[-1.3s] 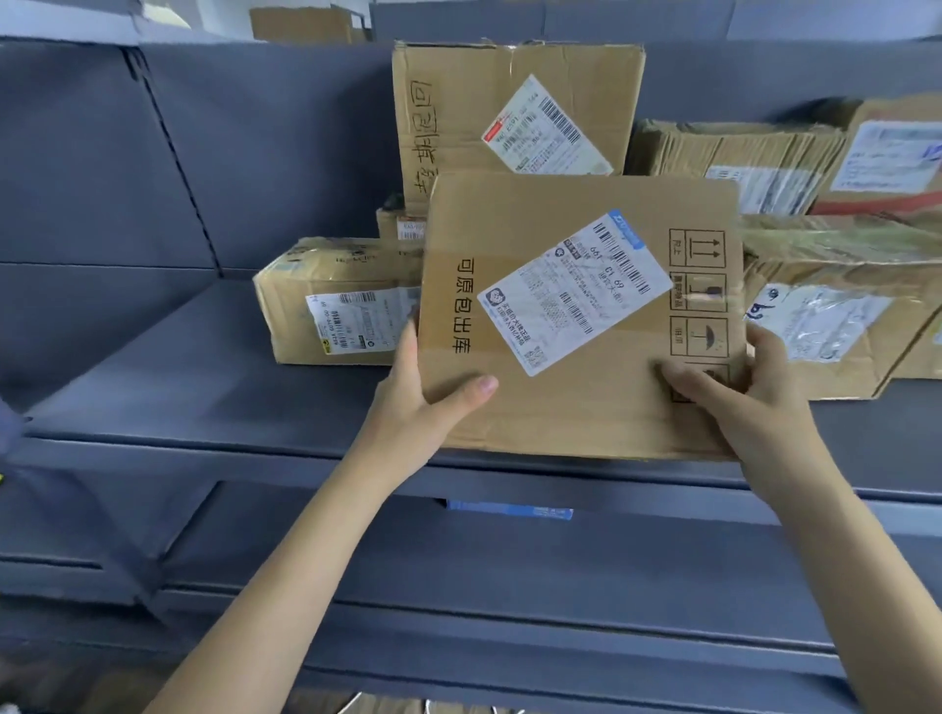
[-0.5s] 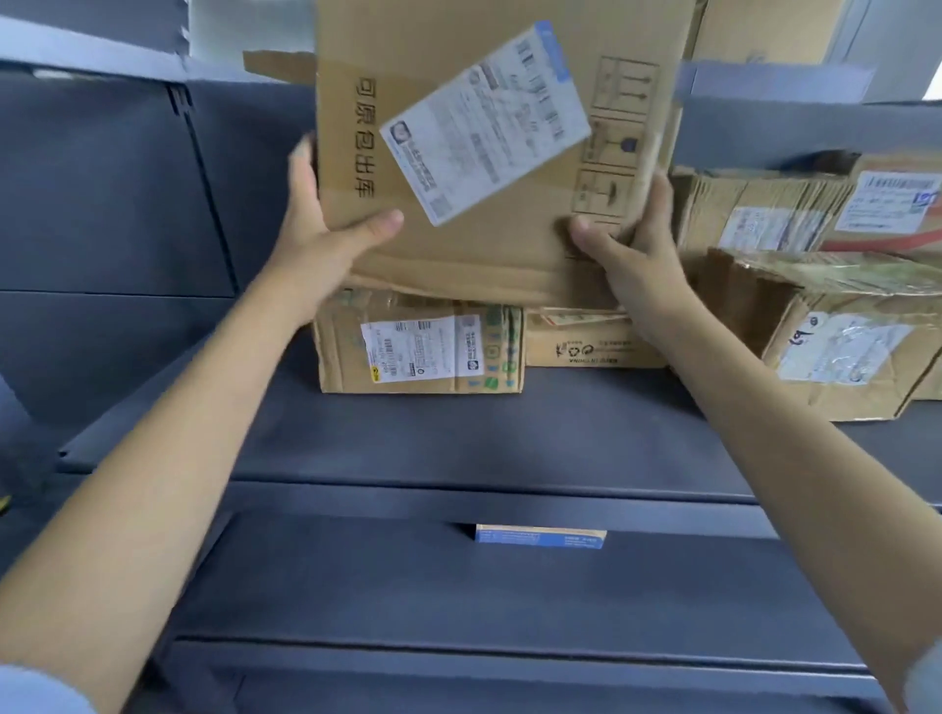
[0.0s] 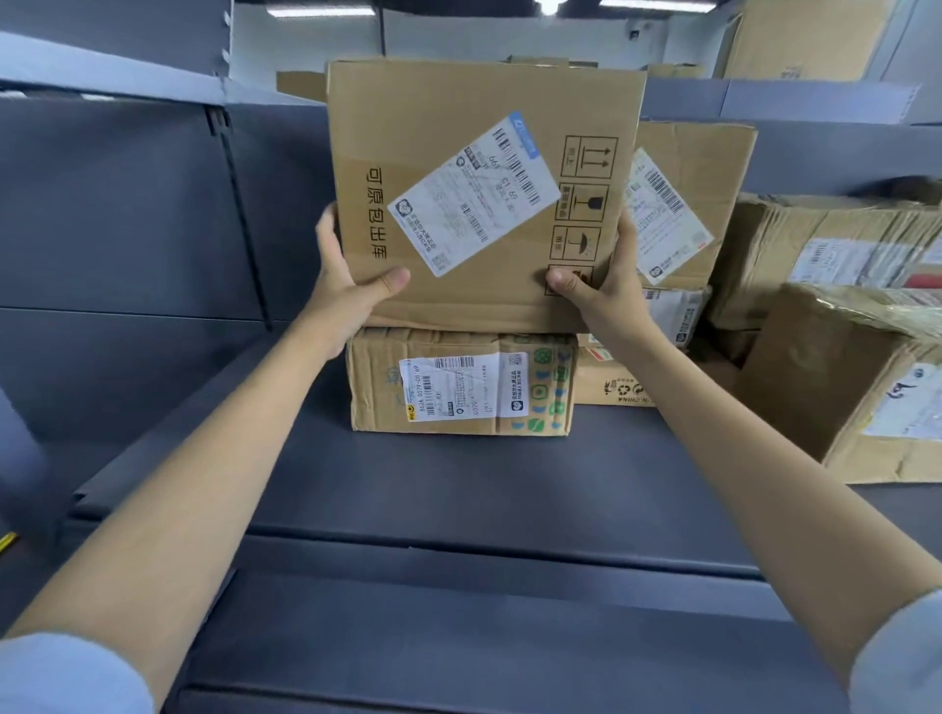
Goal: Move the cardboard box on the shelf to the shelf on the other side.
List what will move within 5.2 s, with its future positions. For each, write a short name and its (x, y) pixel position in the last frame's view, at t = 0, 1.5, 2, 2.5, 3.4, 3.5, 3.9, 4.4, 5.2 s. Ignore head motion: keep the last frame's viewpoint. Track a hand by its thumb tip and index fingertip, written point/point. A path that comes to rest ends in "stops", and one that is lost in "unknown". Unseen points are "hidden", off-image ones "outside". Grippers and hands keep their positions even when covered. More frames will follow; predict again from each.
large cardboard box with blue-edged diagonal label: (481, 199) (497, 215) stops
left hand: (406, 274)/(342, 206) (398, 350)/(330, 291) (511, 446)/(498, 359) outside outside outside outside outside outside
right hand: (542, 267)/(600, 212) (567, 337)/(619, 310) (629, 413)/(692, 373) outside unknown

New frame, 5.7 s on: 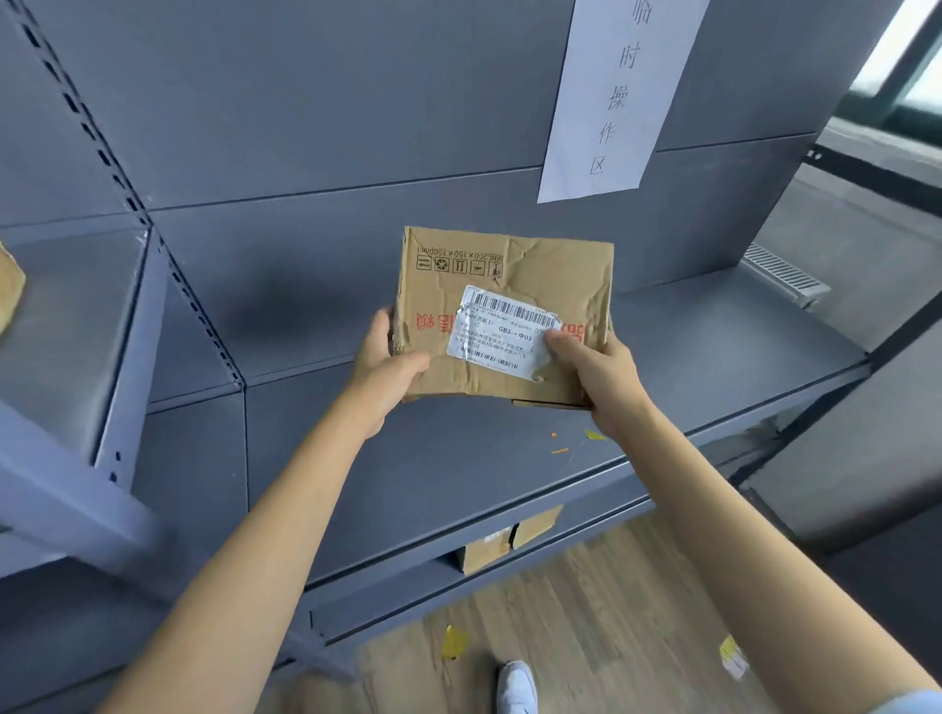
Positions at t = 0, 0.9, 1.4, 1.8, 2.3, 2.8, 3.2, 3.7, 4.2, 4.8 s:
dented cardboard box with red print: (505, 315) (382, 537) (343, 617) outside hidden hidden hidden outside outside outside
left hand: (422, 362)/(420, 315) (300, 684)/(222, 628) outside unknown
right hand: (540, 335)/(549, 332) (441, 566)/(450, 535) (404, 677)/(435, 644) outside unknown

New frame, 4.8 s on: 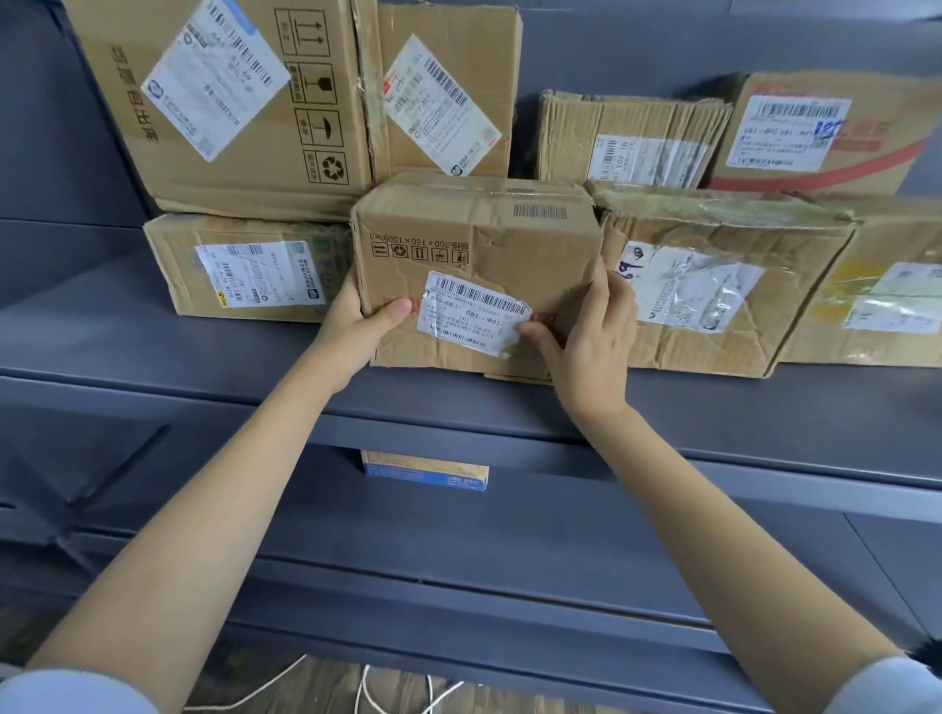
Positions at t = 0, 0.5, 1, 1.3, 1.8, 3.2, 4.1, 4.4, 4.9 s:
left hand: (407, 301)/(389, 262) (405, 304)/(364, 248) (409, 358)/(382, 264) (563, 421)/(581, 342) outside outside outside outside outside
right hand: (522, 311)/(600, 254) (529, 342)/(599, 274) (546, 384)/(633, 326) (666, 430)/(774, 371) outside outside outside outside outside

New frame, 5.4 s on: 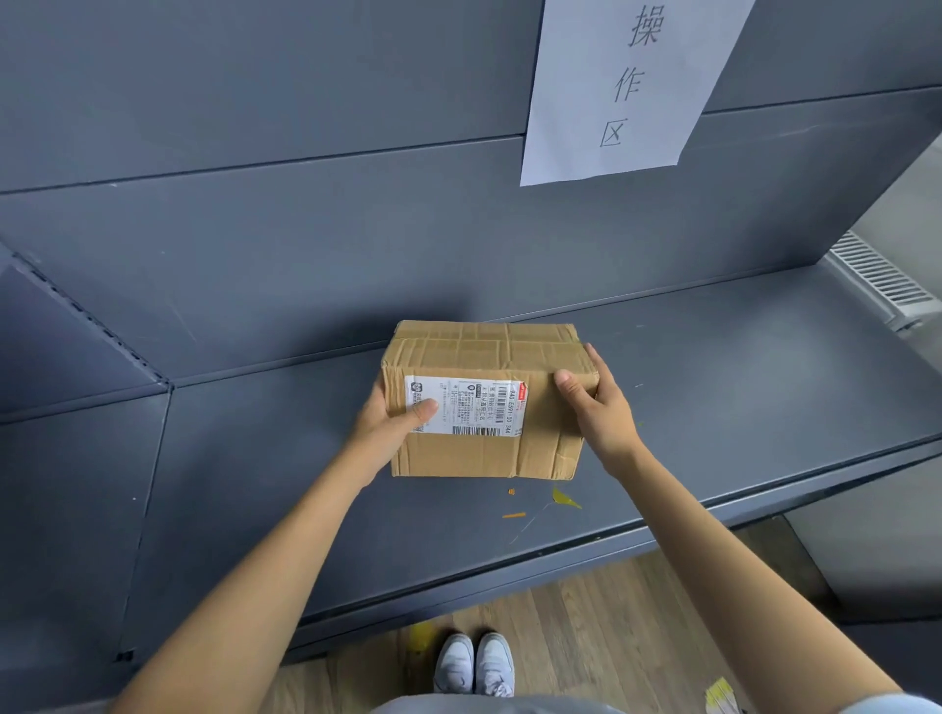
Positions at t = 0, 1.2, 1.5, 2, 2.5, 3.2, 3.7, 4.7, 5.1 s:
plain cardboard box with red-cornered label: (487, 400) (338, 607) outside hidden hidden hidden hidden hidden hidden
left hand: (437, 403)/(418, 375) (179, 697)/(89, 691) outside unknown
right hand: (553, 369)/(581, 341) (446, 552)/(397, 487) outside/(196, 711) unknown

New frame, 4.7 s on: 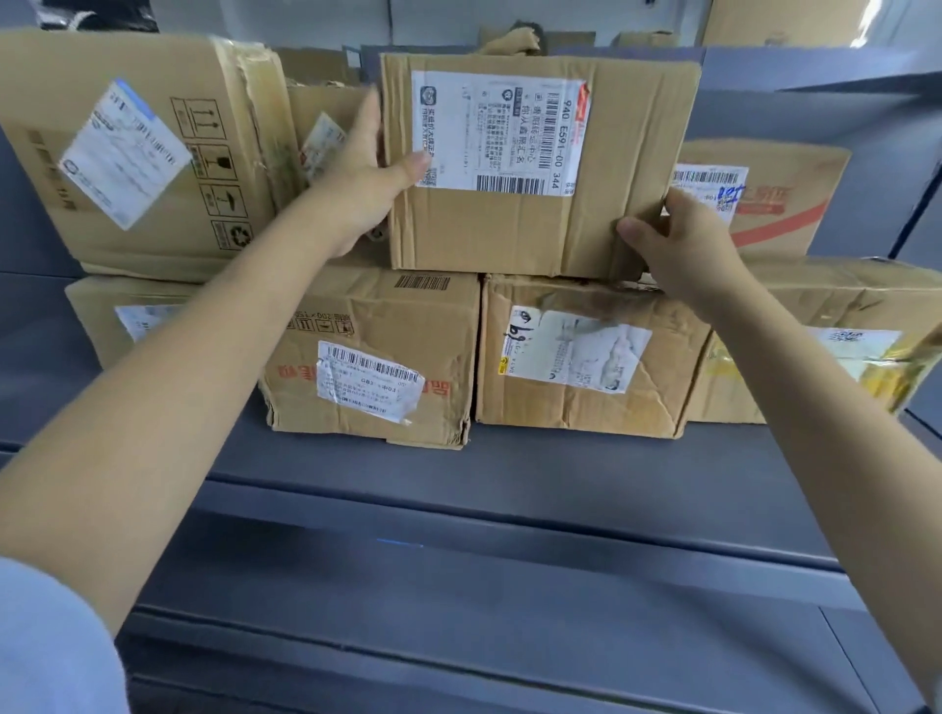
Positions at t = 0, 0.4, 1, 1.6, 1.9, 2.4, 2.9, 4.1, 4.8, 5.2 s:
dented cardboard box with red print: (375, 353) (375, 353) (375, 353) (351, 348) (350, 347) (345, 343) (329, 347) (356, 347) (356, 347) (347, 347)
plain cardboard box with red-cornered label: (533, 166) (536, 170) (512, 181) stops
cardboard box with yellow tape: (839, 339) (839, 339) (839, 339) (839, 339) (823, 342) (798, 342) (795, 343) (802, 354) stops
low cardboard box with green print: (130, 317) (130, 317) (130, 317) (130, 317) (130, 317) (130, 317) (130, 317) (130, 317) (130, 317) (172, 328)
left hand: (425, 166)/(406, 104) (427, 166)/(402, 113) (361, 184)/(305, 115) (335, 365)/(233, 316) (335, 362)/(229, 327) (327, 348)/(240, 316) (315, 354)/(257, 323) (174, 344)/(177, 322) (92, 352)/(61, 315) (139, 354)/(113, 317)
right hand: (618, 218)/(630, 221) (623, 219)/(641, 226) (686, 269)/(758, 215) (891, 375)/outside (906, 365)/outside (816, 377)/(830, 352) (791, 369)/(833, 356) (514, 398)/(613, 353) (424, 384)/(514, 339) (394, 385)/(483, 336)

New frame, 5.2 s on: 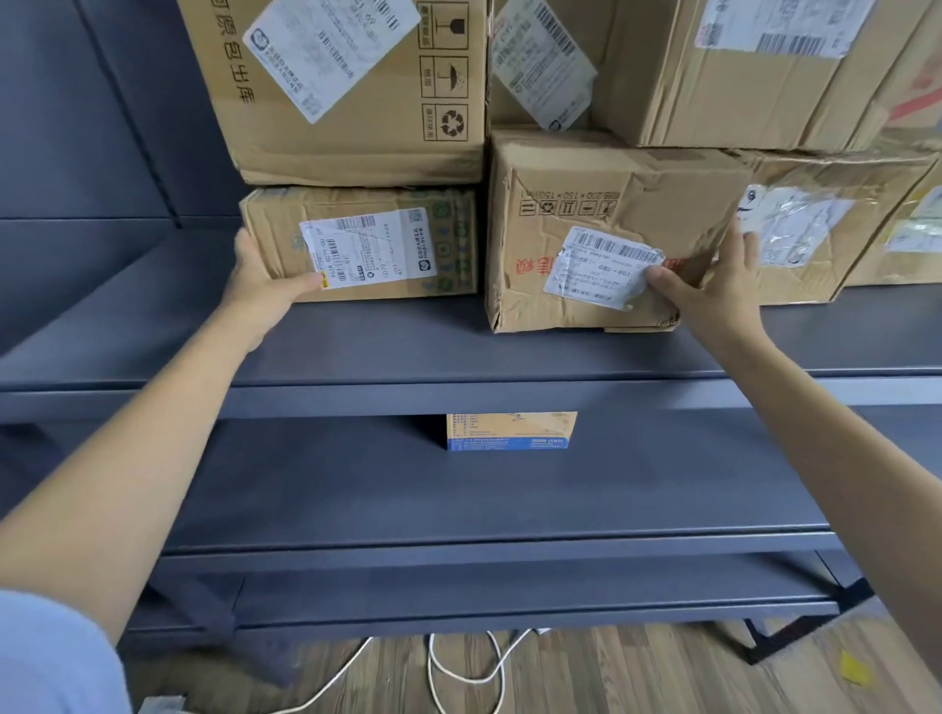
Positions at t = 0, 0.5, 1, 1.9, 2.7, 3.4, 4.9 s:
dented cardboard box with red print: (606, 236) (611, 237) (613, 239) (613, 239) (607, 242) (619, 240) (637, 232)
cardboard box with yellow tape: (905, 228) (905, 228) (905, 228) (905, 228) (928, 213) (920, 210) outside
left hand: (319, 279)/(268, 242) (327, 271)/(295, 244) (336, 268)/(262, 220) (547, 256)/(476, 211) (555, 262)/(467, 228) (565, 276)/(485, 226) (619, 301)/(618, 217)
right hand: (639, 272)/(715, 216) (652, 270)/(704, 235) (693, 275)/(771, 227) (935, 263)/outside outside outside (813, 253)/(923, 142)

